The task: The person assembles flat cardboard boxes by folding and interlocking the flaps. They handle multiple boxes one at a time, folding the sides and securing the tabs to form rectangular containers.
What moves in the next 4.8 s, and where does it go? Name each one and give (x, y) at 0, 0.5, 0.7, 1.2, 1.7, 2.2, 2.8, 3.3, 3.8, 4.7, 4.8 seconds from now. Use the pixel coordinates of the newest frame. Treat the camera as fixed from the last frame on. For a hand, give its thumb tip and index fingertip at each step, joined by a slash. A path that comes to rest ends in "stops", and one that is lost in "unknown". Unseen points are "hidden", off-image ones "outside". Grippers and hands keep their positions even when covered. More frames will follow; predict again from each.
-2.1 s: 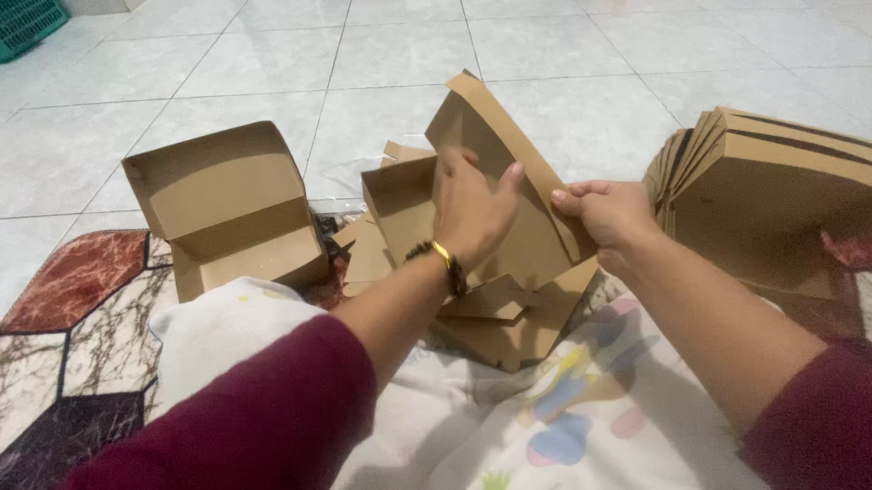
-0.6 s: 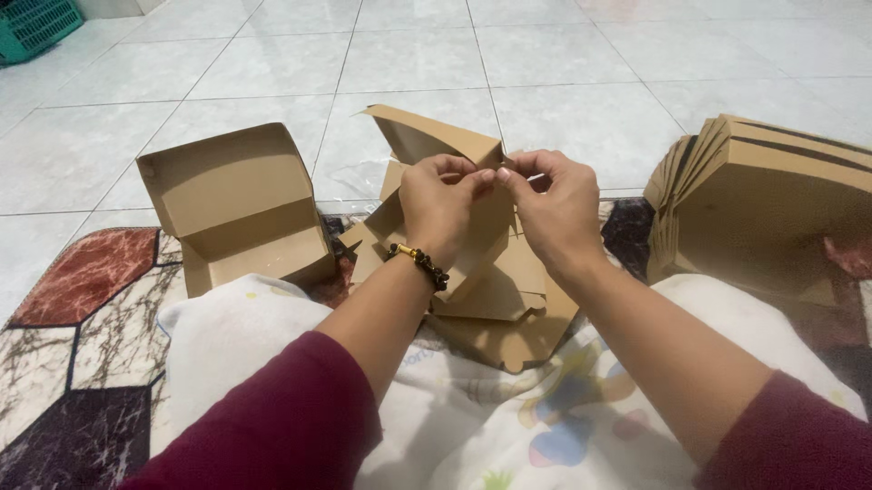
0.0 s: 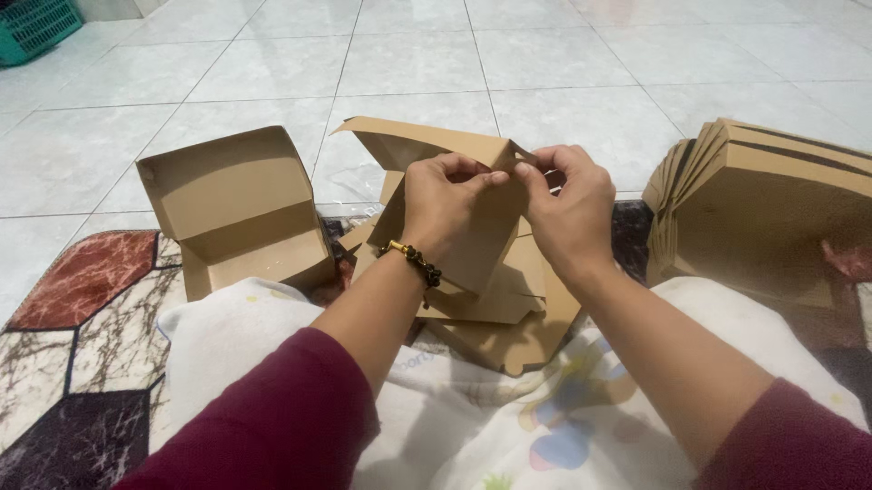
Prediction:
brown cardboard clamshell box: (443, 211) (447, 212) (444, 210) (451, 211) (443, 217) (446, 215) (451, 227) (457, 229) (494, 226) (474, 217) (475, 212)
left hand: (503, 176)/(490, 178) (498, 183)/(491, 185) (501, 183)/(494, 186) (500, 191)/(501, 182) (499, 191)/(503, 194) (500, 193)/(503, 193) (500, 199)/(491, 203) (511, 214)/(509, 211) (518, 219)/(518, 237) (541, 282)/(539, 274) (524, 270)/(526, 266)
right hand: (522, 167)/(527, 165) (512, 181)/(515, 178) (520, 183)/(516, 181) (527, 192)/(535, 196) (511, 206)/(521, 201) (510, 207)/(500, 193) (505, 235)/(496, 210) (493, 265)/(493, 262) (499, 256)/(492, 247) (556, 261)/(549, 252) (548, 250)/(547, 250)

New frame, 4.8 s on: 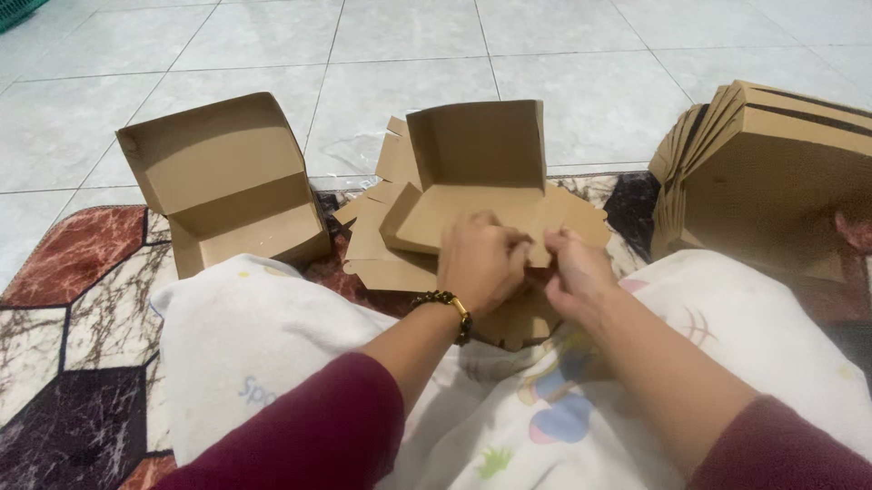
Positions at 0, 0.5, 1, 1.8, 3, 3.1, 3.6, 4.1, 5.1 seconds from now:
brown cardboard clamshell box: (473, 188) (465, 199) (436, 161) (410, 155) (405, 159) (400, 150) (429, 210) (450, 250) (521, 272)
left hand: (523, 246)/(525, 243) (499, 263)/(489, 272) (497, 237)/(493, 246) (479, 223)/(471, 226) (494, 207)/(485, 200) (501, 182)/(494, 177) (515, 142)/(511, 137) (513, 154)/(484, 137) (426, 186)/(432, 182)
right hand: (548, 226)/(546, 226) (523, 273)/(518, 277) (510, 238)/(504, 246) (500, 221)/(498, 222) (500, 204)/(504, 202) (505, 180)/(511, 180) (511, 146)/(523, 134) (533, 135)/(530, 144) (598, 176)/(565, 186)

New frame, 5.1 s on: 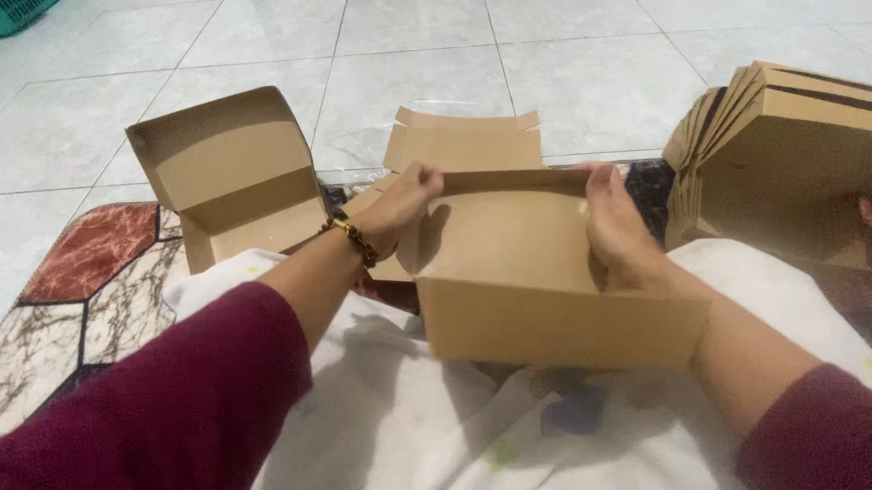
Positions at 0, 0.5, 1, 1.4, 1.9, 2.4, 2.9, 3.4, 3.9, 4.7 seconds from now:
brown cardboard clamshell box: (531, 269) (517, 291) (508, 283) (495, 289) (498, 294) (497, 241) (487, 202) (436, 230) (447, 216) (494, 242)
left hand: (433, 185)/(440, 181) (415, 192)/(446, 206) (414, 211)/(430, 221) (413, 211)/(398, 189) (414, 207)/(421, 192) (347, 138)/(396, 163) (412, 181)/(431, 180) (356, 209)/(417, 200) (379, 198)/(435, 192) (403, 183)/(449, 194)
right hand: (609, 172)/(575, 182) (592, 165)/(599, 189) (628, 171)/(573, 184) (578, 184)/(548, 182) (558, 163)/(546, 176) (595, 163)/(599, 170) (580, 171)/(614, 155) (505, 217)/(492, 246) (497, 245)/(476, 251) (525, 182)/(538, 204)

